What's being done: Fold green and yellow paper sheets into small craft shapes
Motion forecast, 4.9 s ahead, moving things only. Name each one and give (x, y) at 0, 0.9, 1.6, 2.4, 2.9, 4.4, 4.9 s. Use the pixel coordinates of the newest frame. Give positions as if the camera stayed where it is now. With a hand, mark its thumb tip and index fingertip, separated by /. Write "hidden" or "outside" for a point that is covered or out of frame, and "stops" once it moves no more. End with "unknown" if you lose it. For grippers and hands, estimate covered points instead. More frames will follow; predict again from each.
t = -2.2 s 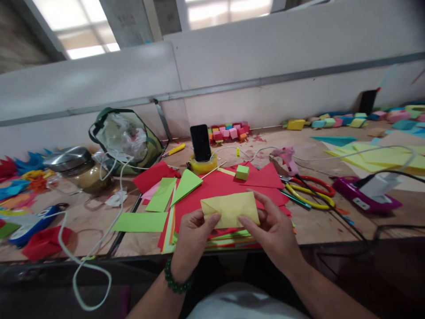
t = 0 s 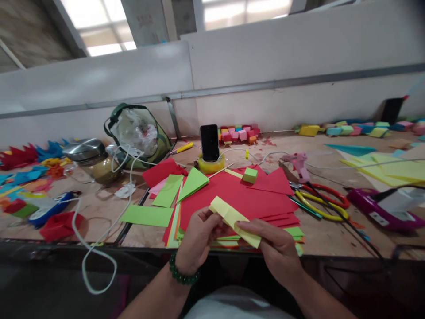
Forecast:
folded yellow paper: (234, 221) (233, 219) (246, 243) (250, 252) (251, 250) (246, 267) (247, 273)
left hand: (227, 215)/(224, 219) (227, 217)/(228, 224) (239, 233)/(244, 238) (242, 237)/(250, 243) (243, 240)/(247, 245) (242, 237)/(244, 246) (242, 232)/(241, 246)
right hand: (254, 238)/(238, 226) (255, 236)/(246, 232) (245, 229)/(248, 231) (248, 233)/(253, 235) (248, 230)/(251, 237) (248, 235)/(246, 233) (244, 226)/(246, 234)

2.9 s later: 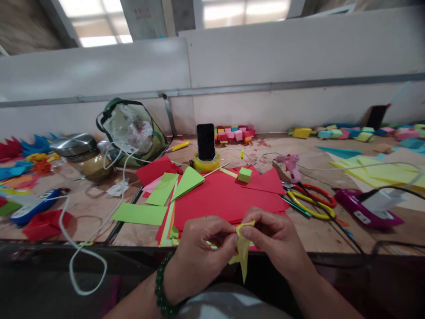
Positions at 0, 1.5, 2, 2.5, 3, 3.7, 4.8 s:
folded yellow paper: (243, 247) (238, 263) (239, 269) (241, 246) (237, 247) (238, 235) (241, 221)
left hand: (236, 237)/(240, 242) (236, 234)/(237, 244) (235, 229)/(234, 243) (243, 230)/(247, 229) (239, 231)/(238, 240) (237, 245)/(233, 255) (234, 224)/(234, 234)
right hand: (241, 228)/(244, 235) (241, 233)/(240, 230) (237, 224)/(239, 231) (244, 207)/(244, 215) (241, 213)/(241, 221) (246, 207)/(246, 215) (248, 209)/(247, 216)

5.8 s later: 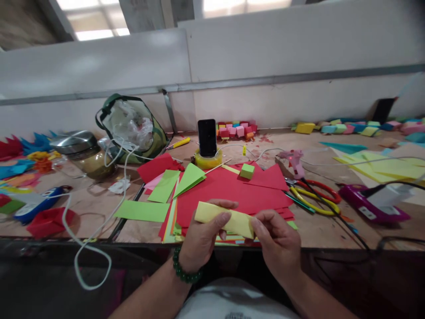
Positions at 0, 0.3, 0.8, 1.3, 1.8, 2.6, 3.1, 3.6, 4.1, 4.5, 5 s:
folded yellow paper: (227, 221) (224, 222) (228, 216) (229, 231) (230, 234) (230, 238) (230, 239) (231, 235) (229, 231) stops
left hand: (229, 211)/(230, 206) (228, 208)/(229, 209) (232, 209)/(238, 205) (244, 242)/(246, 246) (258, 259)/(245, 248) (255, 247)/(245, 242) (216, 213)/(243, 243) (235, 218)/(237, 231) (235, 220)/(235, 235) (235, 223)/(231, 235) (230, 222)/(231, 233)
right hand: (253, 219)/(254, 226) (249, 228)/(251, 229) (242, 225)/(246, 233) (244, 217)/(235, 214) (238, 221)/(233, 212) (233, 216)/(233, 229) (234, 210)/(234, 223) (234, 206)/(239, 220) (237, 209)/(245, 227) (236, 221)/(239, 224) (241, 221)/(234, 227)

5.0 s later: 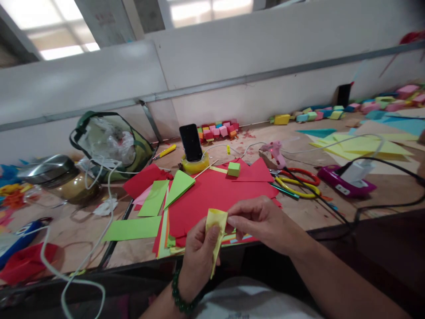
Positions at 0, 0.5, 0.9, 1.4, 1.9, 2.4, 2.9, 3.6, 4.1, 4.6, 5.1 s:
folded yellow paper: (216, 233) (218, 236) (219, 235) (218, 233) (217, 234) (215, 231) (218, 201) (224, 198) (223, 200) (223, 204) (222, 204)
left hand: (218, 224)/(223, 234) (221, 226)/(225, 235) (223, 230)/(225, 237) (228, 228)/(226, 232) (231, 233)/(232, 240) (229, 229)/(231, 236) (217, 215)/(211, 198) (240, 230)/(228, 204) (238, 230)/(229, 208) (232, 238)/(226, 213) (226, 228)/(220, 229)
right hand: (228, 221)/(223, 228) (230, 223)/(228, 228) (231, 220)/(232, 229) (227, 217)/(233, 232) (226, 223)/(231, 237) (224, 215)/(231, 229) (227, 188)/(234, 199) (231, 194)/(234, 190) (229, 202)/(237, 197) (230, 197)/(238, 196) (232, 196)/(240, 194)

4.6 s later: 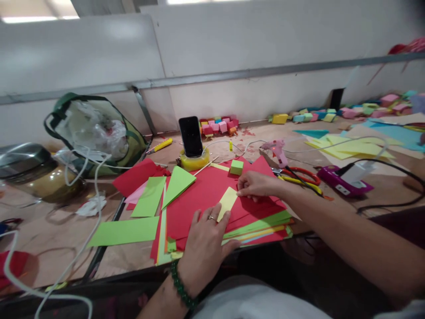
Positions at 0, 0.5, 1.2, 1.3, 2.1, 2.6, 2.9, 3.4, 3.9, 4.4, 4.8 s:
left hand: (239, 240)/(231, 213) (233, 230)/(225, 230) (220, 219)/(227, 208) (220, 219)/(228, 206) (214, 228)/(227, 212) (212, 227)/(227, 212) (212, 234)/(222, 217) (210, 236)/(221, 219) (211, 236)/(222, 219) (224, 226)/(218, 219) (224, 215)/(219, 213)
right hand: (234, 195)/(242, 194) (236, 195)/(244, 193) (223, 200)/(231, 201) (225, 196)/(234, 197) (224, 196)/(232, 197) (222, 190)/(232, 190) (224, 186)/(233, 188) (233, 199)/(241, 200) (220, 198)/(231, 200) (233, 189)/(237, 191) (242, 195)/(237, 192)

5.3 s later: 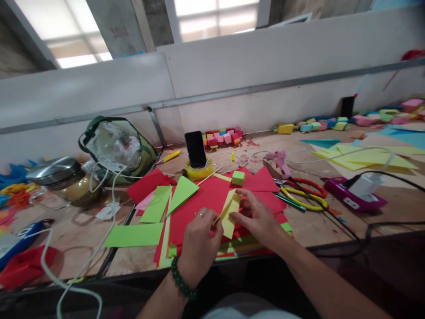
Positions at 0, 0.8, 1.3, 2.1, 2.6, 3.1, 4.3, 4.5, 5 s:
folded yellow paper: (230, 213) (221, 216) (219, 219) (227, 223) (227, 215) (225, 212) (224, 216) (225, 217) (229, 229)
left hand: (215, 220)/(217, 226) (217, 217)/(221, 211) (215, 218)/(209, 197) (217, 251)/(226, 226) (219, 234)/(223, 229) (220, 234)/(219, 217) (217, 226)/(194, 199) (213, 228)/(199, 202) (217, 233)/(212, 208)
right hand: (232, 211)/(234, 193) (232, 212)/(226, 195) (258, 231)/(229, 216) (252, 231)/(241, 230) (236, 232)/(232, 230) (234, 230)/(231, 230) (232, 227)/(239, 191) (237, 230)/(236, 197) (237, 230)/(230, 220)

